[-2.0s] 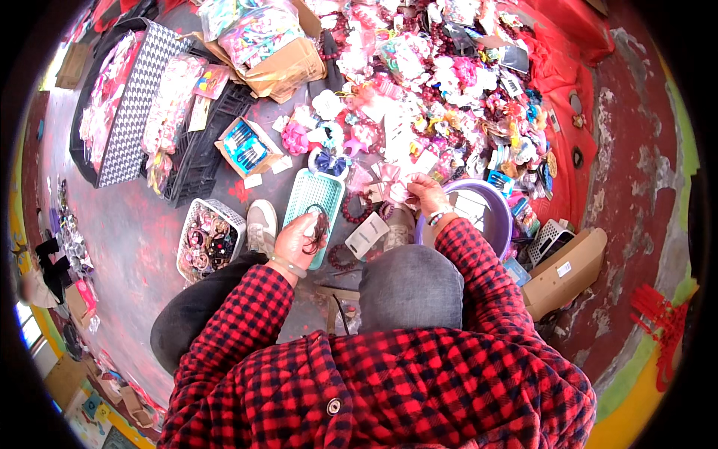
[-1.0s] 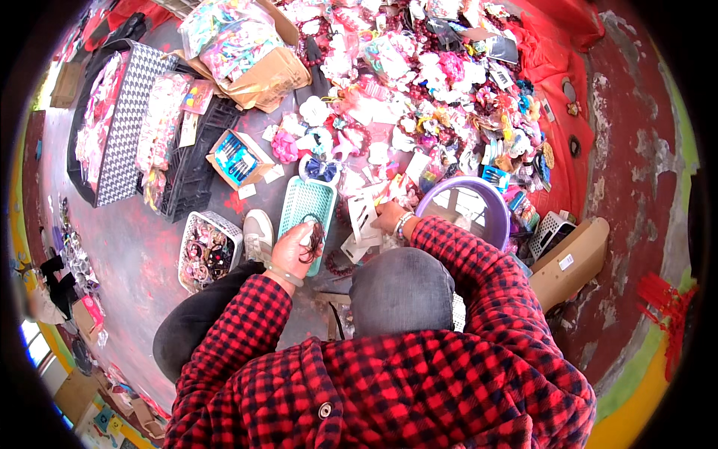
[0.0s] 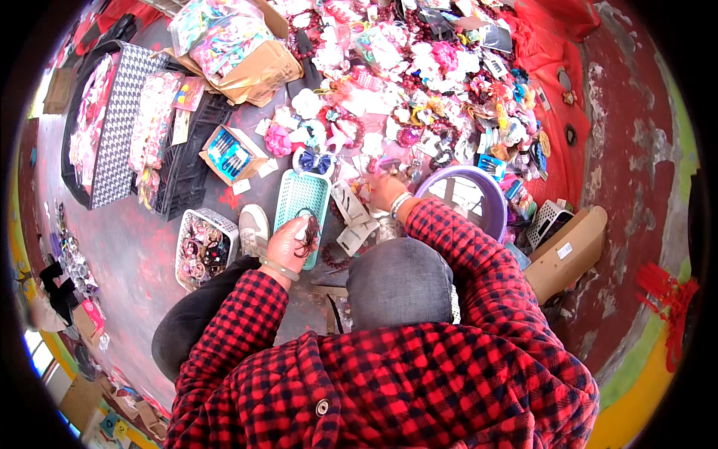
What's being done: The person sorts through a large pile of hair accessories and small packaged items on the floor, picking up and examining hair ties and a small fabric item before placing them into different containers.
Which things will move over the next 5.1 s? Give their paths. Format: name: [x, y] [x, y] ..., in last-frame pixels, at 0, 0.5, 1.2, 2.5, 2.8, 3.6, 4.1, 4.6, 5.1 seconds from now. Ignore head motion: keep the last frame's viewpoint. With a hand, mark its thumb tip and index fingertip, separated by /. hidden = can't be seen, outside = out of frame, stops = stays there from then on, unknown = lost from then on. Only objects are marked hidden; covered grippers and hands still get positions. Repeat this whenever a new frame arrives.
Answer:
bunch of dark hair ties: [309, 232] [308, 233] [306, 233] [307, 234] [272, 236] [250, 241] [246, 241] [248, 244] [250, 238]
pink hair clip: hidden hidden hidden hidden hidden hidden [402, 145] [287, 205] [276, 219]
left hand: [303, 217]/[310, 221] [301, 219]/[307, 221] [302, 219]/[308, 221] [302, 220]/[309, 223] [258, 222]/[269, 222] [239, 218]/[254, 223] [236, 221]/[251, 225] [241, 221]/[254, 226] [246, 217]/[256, 222]
right hand: [368, 192]/[369, 183] [373, 180]/[380, 167] [414, 159]/[416, 160] [399, 152]/[400, 148] [391, 157]/[393, 152] [406, 159]/[415, 155] [414, 164]/[413, 162] [322, 197]/[317, 197] [397, 156]/[398, 154]

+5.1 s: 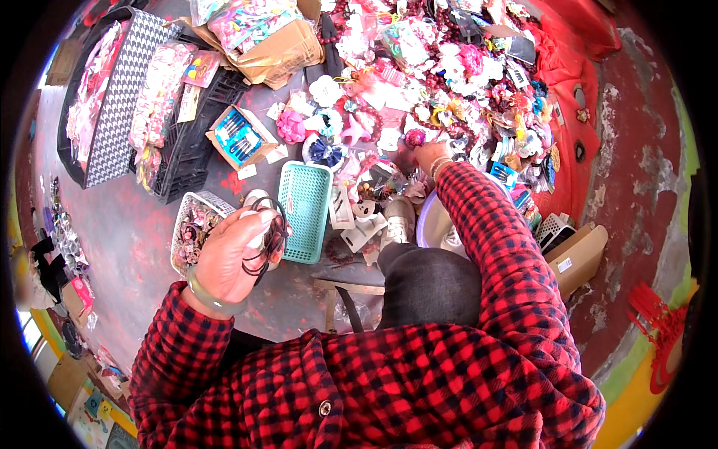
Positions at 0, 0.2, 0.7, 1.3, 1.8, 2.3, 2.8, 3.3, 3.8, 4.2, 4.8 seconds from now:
pink star accessory: [356, 131] [356, 131] [356, 131] [356, 131] [356, 131] [356, 131] [356, 131] [356, 131] [356, 131] [356, 131] [372, 166]
dark red bead bracelet: [368, 123] [368, 123] [368, 123] [368, 123] [368, 123] [368, 123] [368, 123] [368, 123] [368, 123] [367, 119] [379, 160]
right hand: [416, 155]/[416, 154] [415, 157]/[417, 156] [394, 152]/[396, 148] [356, 191]/[345, 181] [413, 189]/[407, 178] [389, 185]/[378, 179] [410, 167]/[405, 157] [418, 168]/[415, 166] [417, 148]/[406, 136] [381, 142]/[368, 119] [394, 183]/[393, 180]

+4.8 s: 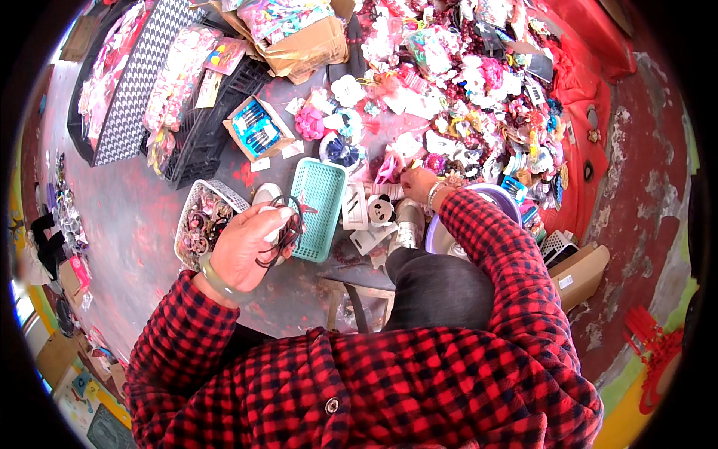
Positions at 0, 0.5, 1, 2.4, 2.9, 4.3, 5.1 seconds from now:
navy bow on white ring: [342, 152] [342, 152] [342, 152] [346, 150] [403, 183] [406, 196] [406, 196]
pink star accessory: [387, 169] [384, 171] [399, 201] [399, 201] [399, 201] hidden hidden
right hand: [406, 189]/[406, 185] [389, 168]/[387, 158] [409, 179]/[405, 173] [366, 159]/[365, 158] [416, 175]/[415, 179] [430, 129]/[441, 121] [441, 144]/[444, 133]

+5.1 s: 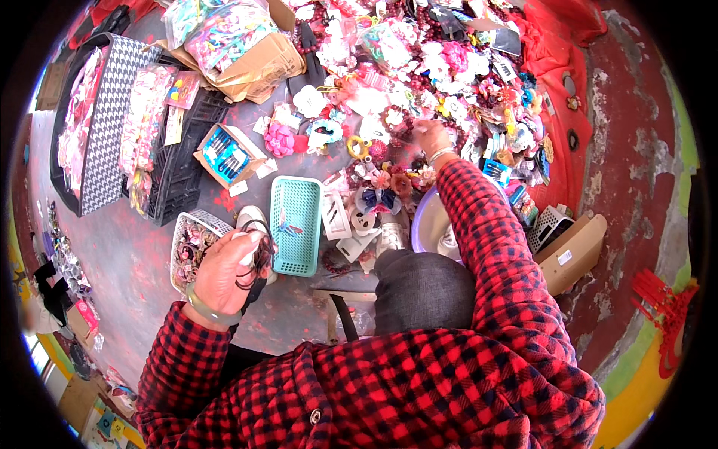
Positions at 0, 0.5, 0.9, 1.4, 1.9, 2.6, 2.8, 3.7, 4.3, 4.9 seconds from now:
small dark hair clip: hidden hidden hidden hidden [403, 139] [295, 205] [284, 198] stops
left hand: [253, 233]/[264, 238] [258, 228]/[266, 232] [256, 229]/[265, 232] [259, 227]/[268, 231] [254, 232]/[267, 238] [244, 222]/[254, 226] [240, 229]/[251, 232] [251, 225]/[260, 229] stops
right hand: [413, 138]/[415, 126] [430, 134]/[426, 124] [433, 139]/[433, 131] [427, 142]/[425, 141] [406, 136]/[405, 133] [331, 182]/[327, 179] [447, 117]/[442, 114] [387, 152]/[380, 151] [357, 187]/[349, 169] [421, 160]/[426, 161]

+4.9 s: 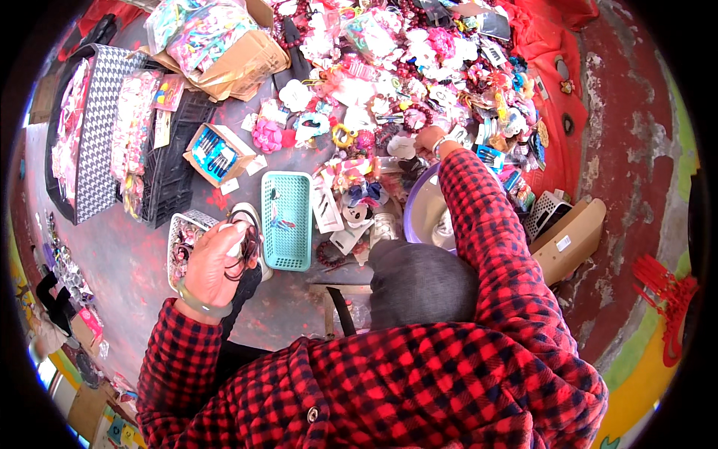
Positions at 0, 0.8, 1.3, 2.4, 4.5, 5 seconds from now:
black accessory card: hidden hidden hidden [388, 130] [339, 150] [339, 150]
right hand: [414, 150]/[419, 150] [449, 141]/[444, 137] [459, 167]/[457, 166] [404, 131]/[406, 126] [370, 155]/[367, 146] [385, 143]/[376, 133]

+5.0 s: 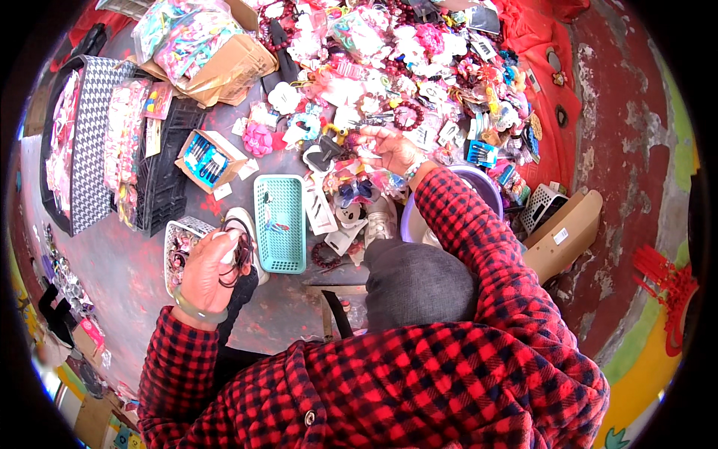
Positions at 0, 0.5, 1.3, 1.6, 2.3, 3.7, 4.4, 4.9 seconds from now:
bunch of dark hair ties: [238, 253] [243, 249] [244, 248] [242, 248] [246, 244] [250, 256] [246, 241] [243, 237]
left hand: [229, 232]/[241, 236] [233, 229]/[243, 234] [236, 226]/[245, 231] [235, 227]/[244, 233] [234, 230]/[244, 236] [226, 229]/[259, 238] [233, 213]/[254, 225] [231, 210]/[250, 218]
right hand: [375, 142]/[366, 132] [445, 134]/[448, 131] [450, 112]/[456, 114] [449, 112]/[449, 108] [432, 154]/[440, 147] [395, 108]/[393, 105] [415, 120]/[417, 120] [393, 97]/[394, 92]

